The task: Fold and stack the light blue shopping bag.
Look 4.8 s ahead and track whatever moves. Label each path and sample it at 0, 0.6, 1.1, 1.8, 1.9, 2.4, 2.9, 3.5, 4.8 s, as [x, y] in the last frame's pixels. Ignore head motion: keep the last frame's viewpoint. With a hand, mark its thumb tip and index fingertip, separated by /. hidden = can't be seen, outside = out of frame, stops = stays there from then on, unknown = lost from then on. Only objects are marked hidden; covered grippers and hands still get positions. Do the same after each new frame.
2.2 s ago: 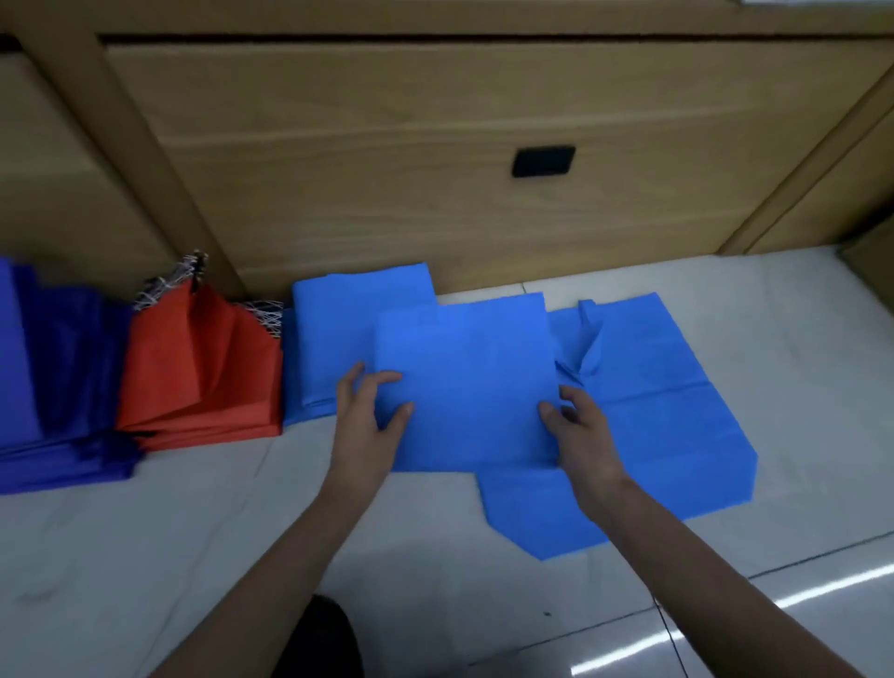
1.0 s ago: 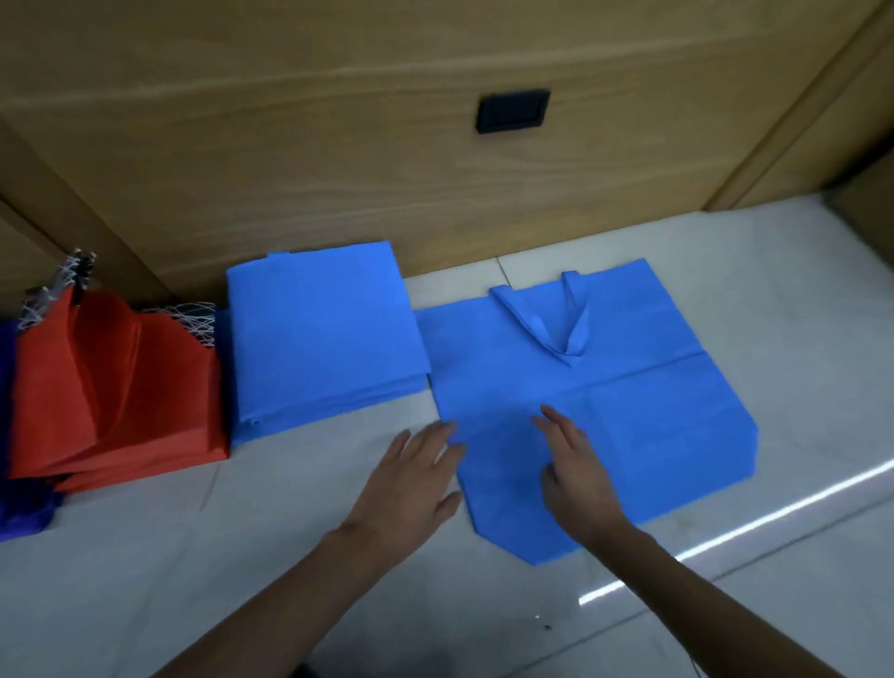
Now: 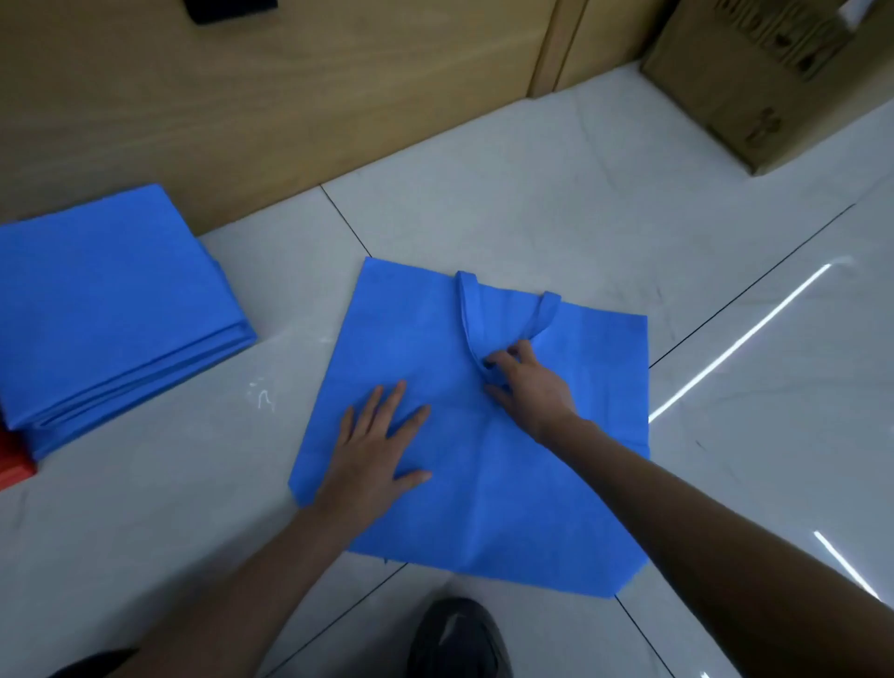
light blue shopping bag: [482, 426] [486, 423] [483, 428] [507, 362] [504, 357] [473, 342] [452, 375] [453, 379] [441, 376]
left hand: [428, 477]/[420, 417] [412, 451]/[409, 413] [356, 402]/[356, 390] [333, 392]/[367, 353] [362, 372]/[374, 355] [327, 345]/[325, 349] [429, 374]/[418, 340] [394, 353]/[383, 322] [359, 386]/[341, 408]
right hand: [486, 382]/[490, 355] [537, 389]/[522, 356] [590, 482]/[606, 448] [530, 437]/[523, 426] [535, 424]/[537, 415] [629, 358]/[640, 383] [455, 381]/[462, 347] [479, 283]/[525, 250] [487, 448]/[477, 382]

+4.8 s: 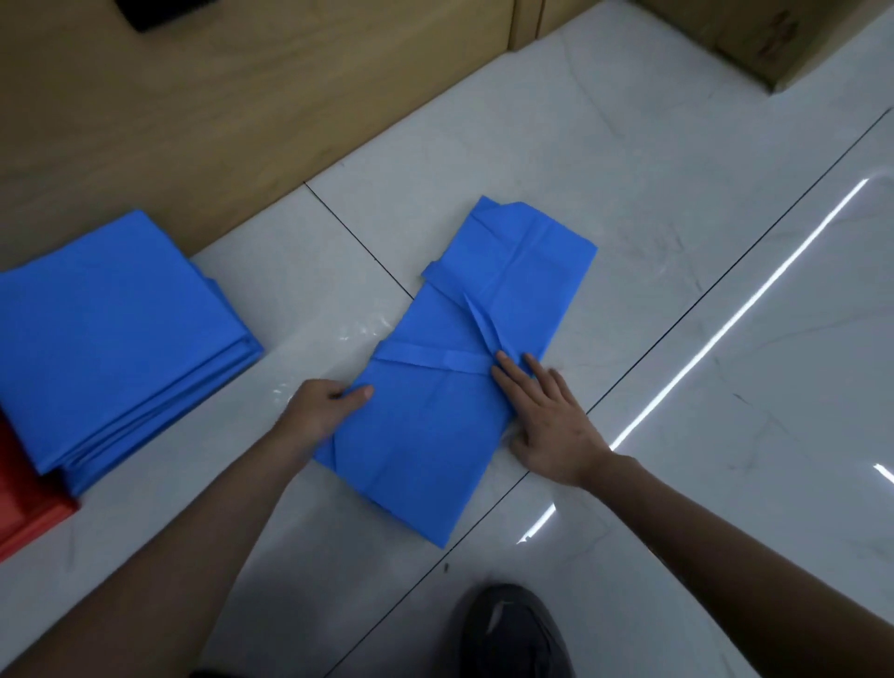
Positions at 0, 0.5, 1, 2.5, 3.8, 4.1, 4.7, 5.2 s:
light blue shopping bag: [454, 363] [510, 262] [499, 309] [475, 348] [55, 329] [95, 325] [115, 319] [176, 297]
stack of folded light blue bags: [119, 358] [119, 358] [119, 358] [119, 358] [119, 358] [119, 358] [134, 343] [190, 318]
left hand: [373, 384]/[358, 409] [379, 351]/[389, 353] [487, 342]/[459, 305] [448, 382]/[446, 360] [50, 444]/outside [73, 413]/outside [107, 391]/[44, 381] [124, 331]/[71, 356]
right hand: [512, 431]/[493, 363] [543, 333]/[536, 356] [544, 349]/[570, 335] [500, 359]/[508, 336] [139, 294]/[147, 247] [161, 288]/[233, 270] [180, 315]/[205, 322] [225, 271]/[240, 264]

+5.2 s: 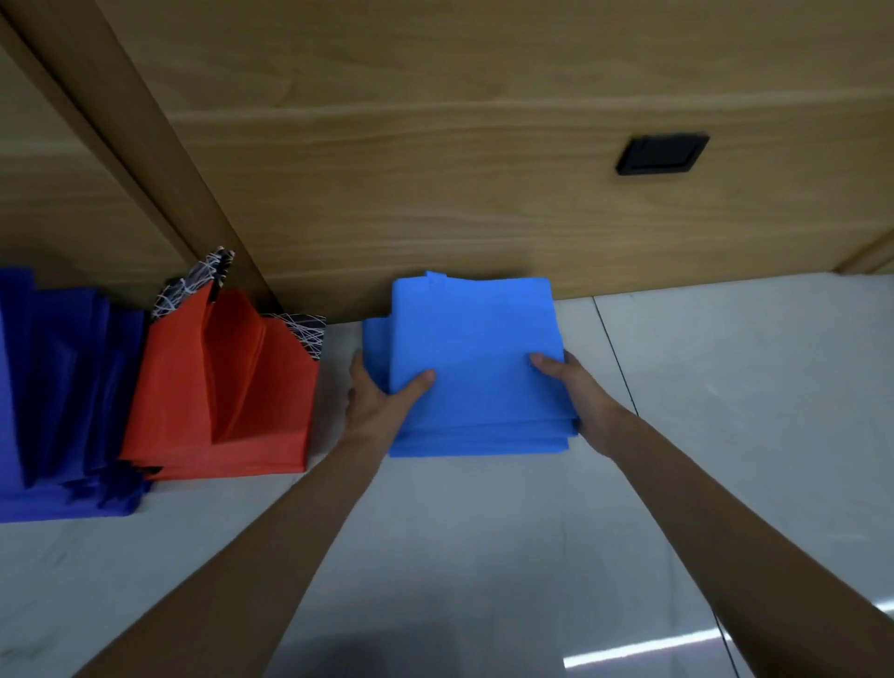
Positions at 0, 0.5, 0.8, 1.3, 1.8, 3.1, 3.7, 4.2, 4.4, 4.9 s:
light blue shopping bag: [478, 352] [463, 346] [463, 343] [457, 339] [457, 341] [445, 346] stops
stack of folded light blue bags: [472, 372] [462, 364] [460, 359] [455, 354] [455, 356] [442, 364] stops
stack of red bags with patterned trim: [223, 384] [223, 384] [223, 384] [223, 384] [223, 384] [222, 385] [265, 374] [267, 376] [265, 379] [212, 380]
left hand: [440, 365]/[370, 347] [446, 372]/[354, 308] [433, 463]/[414, 358] [412, 440]/[416, 358] [427, 445]/[409, 339] [167, 495]/[108, 405] [213, 477]/[187, 423] [207, 466]/[194, 406] [202, 469]/[192, 415] [144, 496]/[158, 452]
right hand: [529, 355]/[531, 348] [522, 354]/[565, 322] [497, 452]/[522, 357] [504, 430]/[504, 341] [507, 423]/[510, 339] [193, 473]/[107, 402] [259, 502]/[270, 414] [270, 475]/[275, 407] [276, 484]/[278, 430] [209, 460]/[238, 382]

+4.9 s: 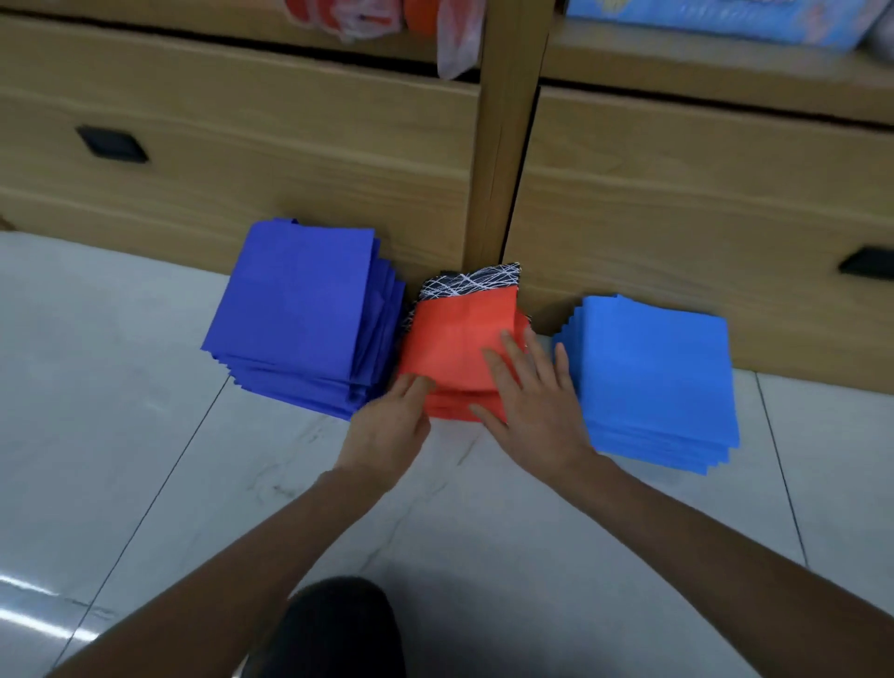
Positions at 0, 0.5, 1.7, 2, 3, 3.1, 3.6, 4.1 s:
stack of red bags with patterned trim: [464, 345] [464, 331] [519, 361] [513, 367] [494, 354] stops
stack of folded dark blue bags: [303, 315] [325, 321] [385, 344] [373, 337] [368, 332] [375, 332] [368, 326] [367, 326]
left hand: [415, 409]/[429, 383] [269, 297]/[237, 260] [351, 313]/[306, 266] [403, 334]/[382, 282] [317, 418]/[329, 328] [314, 396]/[331, 318] [303, 402]/[241, 327] [309, 401]/[285, 382]
right hand: [472, 398]/[491, 352] [318, 380]/[305, 304] [462, 326]/[487, 292] [529, 346]/[580, 336] [380, 420]/[402, 345] [386, 405]/[402, 344] [378, 432]/[401, 351] [387, 410]/[392, 340]

